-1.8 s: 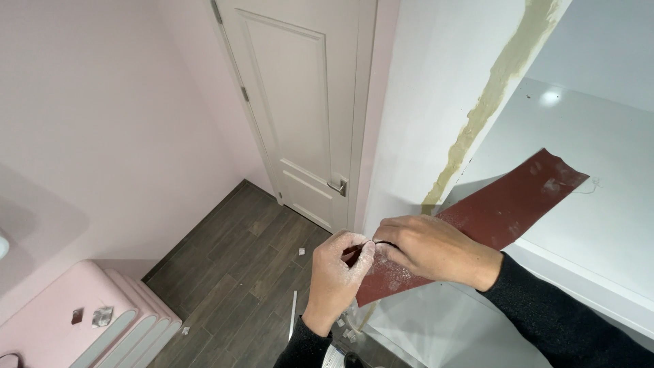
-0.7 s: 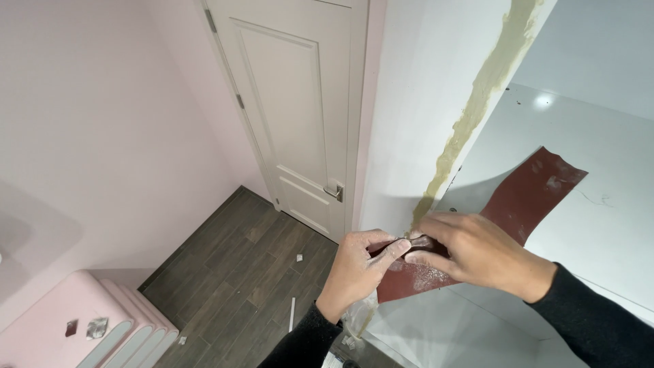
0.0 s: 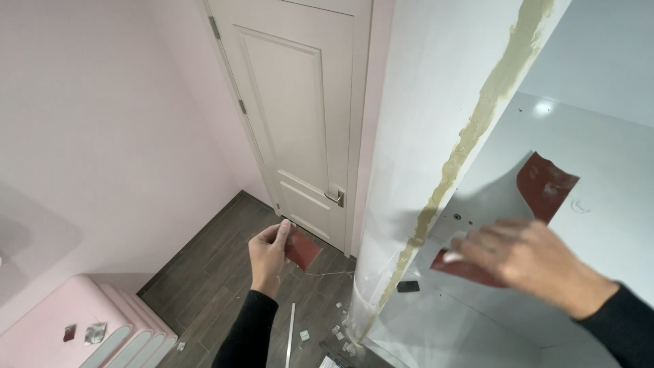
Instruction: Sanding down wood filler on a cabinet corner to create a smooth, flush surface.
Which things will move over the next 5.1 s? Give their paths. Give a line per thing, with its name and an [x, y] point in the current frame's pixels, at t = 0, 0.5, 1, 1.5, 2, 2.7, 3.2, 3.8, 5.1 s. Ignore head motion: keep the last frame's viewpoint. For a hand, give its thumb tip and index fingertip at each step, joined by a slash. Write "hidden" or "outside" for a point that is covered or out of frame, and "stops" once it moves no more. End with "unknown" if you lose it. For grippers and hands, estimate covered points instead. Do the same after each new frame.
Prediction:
long red sandpaper strip: [531, 217] [594, 190] [627, 190] stops
small red sandpaper piece: [300, 248] [353, 258] [451, 279] [447, 252] [458, 260] [513, 200] [520, 172] outside outside
left hand: [286, 222]/[296, 229] [334, 227]/[340, 243] [432, 283]/[430, 284] [429, 257]/[421, 242] [448, 230]/[456, 223] [483, 212]/[475, 182] [488, 168]/[480, 166] [494, 132]/[459, 97] [483, 146]/[461, 119]
right hand: [455, 263]/[452, 249] [502, 218]/[508, 193] [472, 246]/[413, 250] [434, 253]/[445, 236] [463, 243]/[461, 227] [495, 191]/[496, 184] [513, 164]/[504, 155] outside outside

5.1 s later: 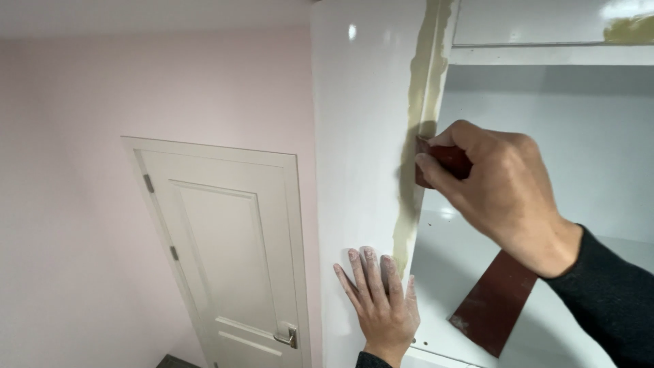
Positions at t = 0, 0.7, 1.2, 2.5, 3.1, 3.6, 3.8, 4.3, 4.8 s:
small red sandpaper piece: [439, 164] [427, 183] [414, 204] [424, 193] [443, 188] [418, 201] [419, 204] [431, 195] [448, 161]
right hand: [419, 161]/[438, 157] [411, 177]/[407, 176] [405, 204]/[417, 205] [406, 195]/[409, 190] [424, 185]/[436, 187] [408, 205]/[426, 209] [406, 209]/[411, 217] [413, 196]/[414, 193] [431, 148]/[448, 154]

